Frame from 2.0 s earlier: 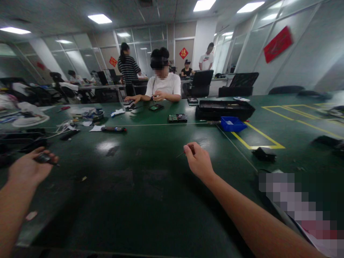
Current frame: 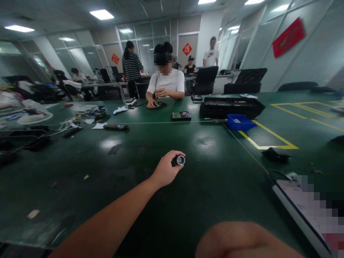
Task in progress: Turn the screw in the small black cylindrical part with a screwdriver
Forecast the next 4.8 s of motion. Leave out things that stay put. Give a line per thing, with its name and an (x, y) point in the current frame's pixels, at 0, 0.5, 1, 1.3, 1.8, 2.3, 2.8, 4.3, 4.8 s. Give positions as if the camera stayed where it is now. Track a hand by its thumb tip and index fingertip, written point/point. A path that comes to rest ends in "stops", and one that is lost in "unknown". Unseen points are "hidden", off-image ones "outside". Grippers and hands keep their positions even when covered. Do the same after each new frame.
black cylindrical part with silver rim: (180, 161) (180, 159) (176, 155) (174, 153) (174, 154) (173, 154) (173, 153) (174, 155) (173, 157)

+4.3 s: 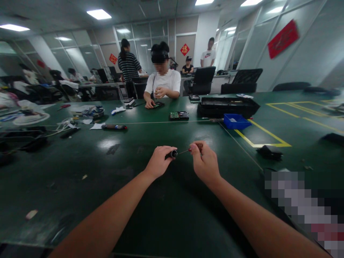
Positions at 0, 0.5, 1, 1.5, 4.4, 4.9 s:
left hand: (174, 157)/(178, 149) (172, 158)/(177, 150) (171, 152)/(172, 143) (180, 160)/(182, 157) unknown

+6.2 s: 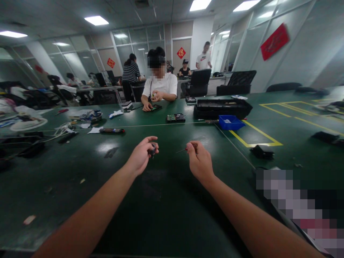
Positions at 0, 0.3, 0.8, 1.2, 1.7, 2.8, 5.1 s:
black cylindrical part with silver rim: (152, 150) (172, 159) (168, 156) (169, 155) (168, 155) (165, 151) hidden
left hand: (154, 148)/(157, 139) (172, 164)/(176, 152) (171, 160)/(173, 152) (171, 159)/(174, 151) (171, 159)/(173, 150) (168, 154)/(169, 146) unknown
right hand: (189, 144)/(186, 146) (183, 146)/(186, 154) (189, 144)/(187, 147) (188, 145)/(185, 147) (186, 147)/(183, 149) (193, 142)/(191, 145) (192, 143)/(188, 146)

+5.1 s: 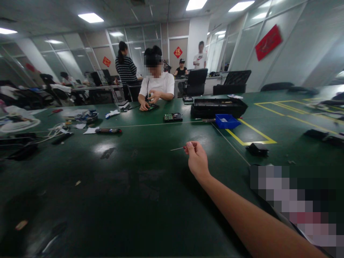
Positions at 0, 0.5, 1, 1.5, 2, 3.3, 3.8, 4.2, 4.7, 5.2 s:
small red-handled screwdriver: (183, 148) (184, 147) (184, 147) (184, 147) (183, 147) (178, 150) stops
black cylindrical part with silver rim: hidden hidden hidden (139, 146) (168, 159) (162, 153) stops
right hand: (188, 142)/(186, 145) (189, 142)/(186, 145) (189, 142)/(186, 145) (190, 141)/(187, 144) (188, 143)/(185, 144) (182, 143)/(182, 153) (180, 147)/(179, 151) (182, 146)/(177, 144) (181, 147)/(177, 147) (182, 145)/(179, 150)

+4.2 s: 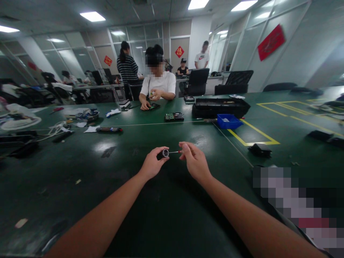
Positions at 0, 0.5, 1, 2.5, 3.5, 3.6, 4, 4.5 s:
small red-handled screwdriver: (180, 151) (180, 153) (180, 152) (181, 151) (187, 150) (188, 150) (189, 146) (189, 144)
black cylindrical part with silver rim: (164, 153) (163, 153) (164, 154) (164, 155) (167, 153) (168, 155) (166, 150) (176, 158)
left hand: (167, 157)/(168, 148) (167, 157)/(168, 148) (167, 158)/(169, 149) (168, 159)/(170, 150) (170, 156)/(174, 149) (170, 157)/(173, 150) (169, 153)/(170, 145) (179, 161)/(180, 158)
right hand: (184, 145)/(179, 143) (182, 146)/(179, 146) (183, 145)/(180, 150) (184, 143)/(181, 150) (193, 141)/(190, 146) (194, 141)/(192, 146) (196, 140)/(192, 143) (197, 139)/(193, 141)

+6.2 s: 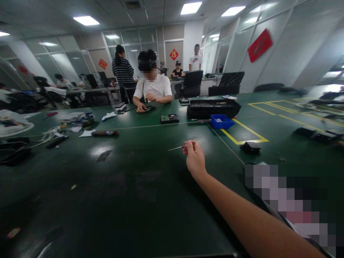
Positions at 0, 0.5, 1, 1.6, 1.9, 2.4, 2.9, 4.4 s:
small red-handled screwdriver: (182, 147) (182, 147) (181, 147) (181, 146) (181, 146) (175, 154) (176, 150) (175, 150)
black cylindrical part with silver rim: hidden hidden (31, 171) (133, 148) (161, 155) (160, 156) (160, 155) (160, 153)
right hand: (188, 141)/(184, 144) (188, 141)/(184, 144) (187, 142)/(184, 144) (188, 141)/(184, 144) (187, 141)/(183, 144) (179, 143)/(178, 149) (180, 144)/(177, 147) (181, 143)/(178, 147)

